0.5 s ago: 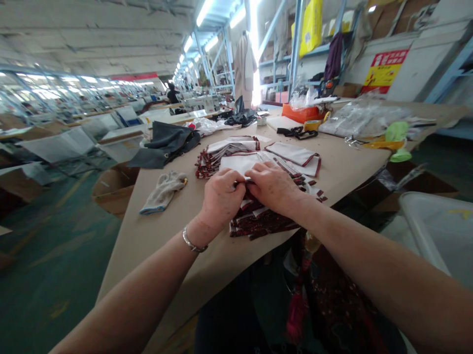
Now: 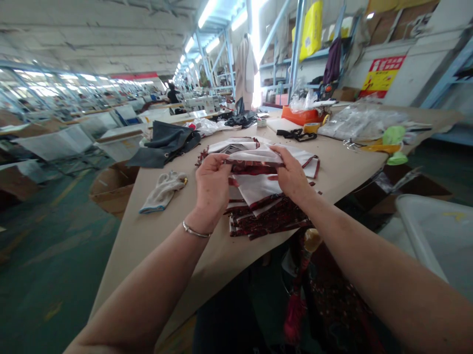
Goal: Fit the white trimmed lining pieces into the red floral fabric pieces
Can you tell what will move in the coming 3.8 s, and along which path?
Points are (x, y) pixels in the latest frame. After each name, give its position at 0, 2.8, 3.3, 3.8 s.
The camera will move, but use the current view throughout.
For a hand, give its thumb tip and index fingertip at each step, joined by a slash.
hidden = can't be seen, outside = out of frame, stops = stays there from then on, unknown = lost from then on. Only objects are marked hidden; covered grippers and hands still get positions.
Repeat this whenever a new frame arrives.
red floral fabric pouch with white lining: (251, 160) (311, 245) (318, 232) (368, 261)
left hand: (232, 166)/(231, 161) (311, 262)/(306, 244) (304, 243)/(305, 242) (257, 210)/(258, 200)

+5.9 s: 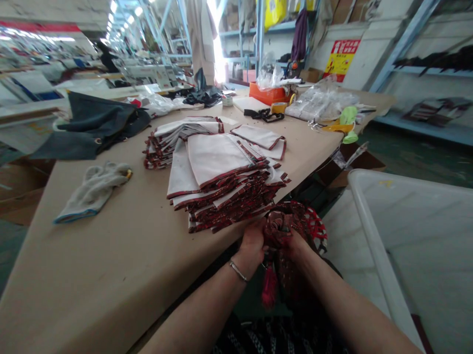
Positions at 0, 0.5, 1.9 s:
red floral fabric pouch with white lining: (281, 257) (279, 230) (319, 231)

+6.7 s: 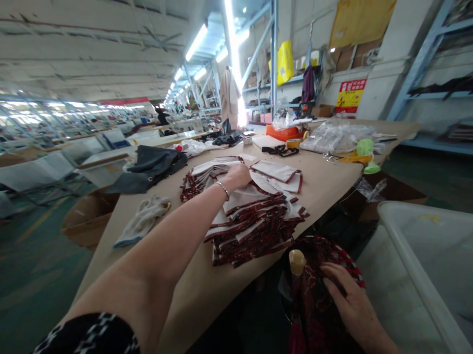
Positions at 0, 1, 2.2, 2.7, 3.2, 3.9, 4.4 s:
red floral fabric pouch with white lining: (244, 192) (252, 246) (298, 271) (296, 270) (295, 269) (292, 268) hidden
left hand: (254, 166)/(251, 166) (237, 278)/(235, 279) (285, 268)/(288, 272) unknown
right hand: (326, 277)/(319, 269) (288, 283)/(272, 279) unknown

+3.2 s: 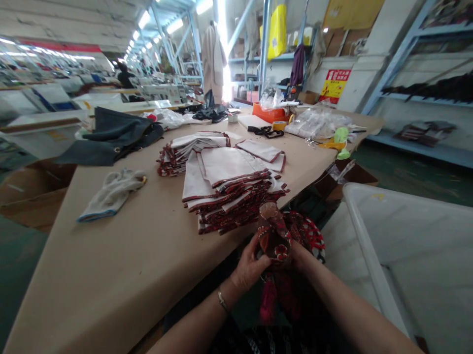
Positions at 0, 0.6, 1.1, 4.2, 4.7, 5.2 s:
red floral fabric pouch with white lining: (228, 164) (228, 164) (228, 164) (284, 234) (267, 239) (343, 182)
left hand: (272, 250)/(270, 232) (251, 237)/(254, 240) (214, 184)/(216, 181) (270, 234)/(269, 229) (250, 252)/(248, 257) (303, 292)/(317, 277)
right hand: (274, 233)/(267, 245) (281, 239)/(274, 224) unknown

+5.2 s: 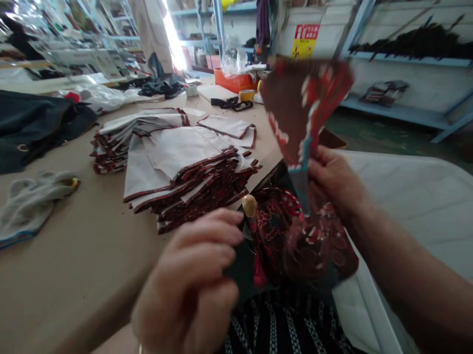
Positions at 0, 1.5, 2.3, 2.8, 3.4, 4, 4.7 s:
red floral fabric pouch with white lining: hidden hidden hidden (189, 146) (177, 146) (154, 156) (157, 203)
left hand: (253, 303)/(268, 281) (282, 252)/(281, 227) (256, 265)/(255, 249) (196, 232)/(204, 226) (166, 178)/(170, 181) (134, 194)/(143, 191) (144, 224)/(151, 225)

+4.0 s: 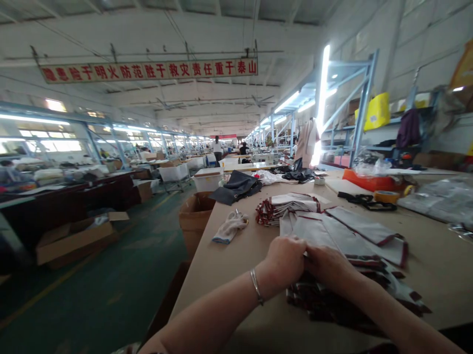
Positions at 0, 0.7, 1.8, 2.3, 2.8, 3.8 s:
red floral fabric pouch with white lining: (321, 238) (332, 280) hidden outside outside hidden
left hand: (301, 256)/(303, 255) (319, 288)/(314, 290) unknown

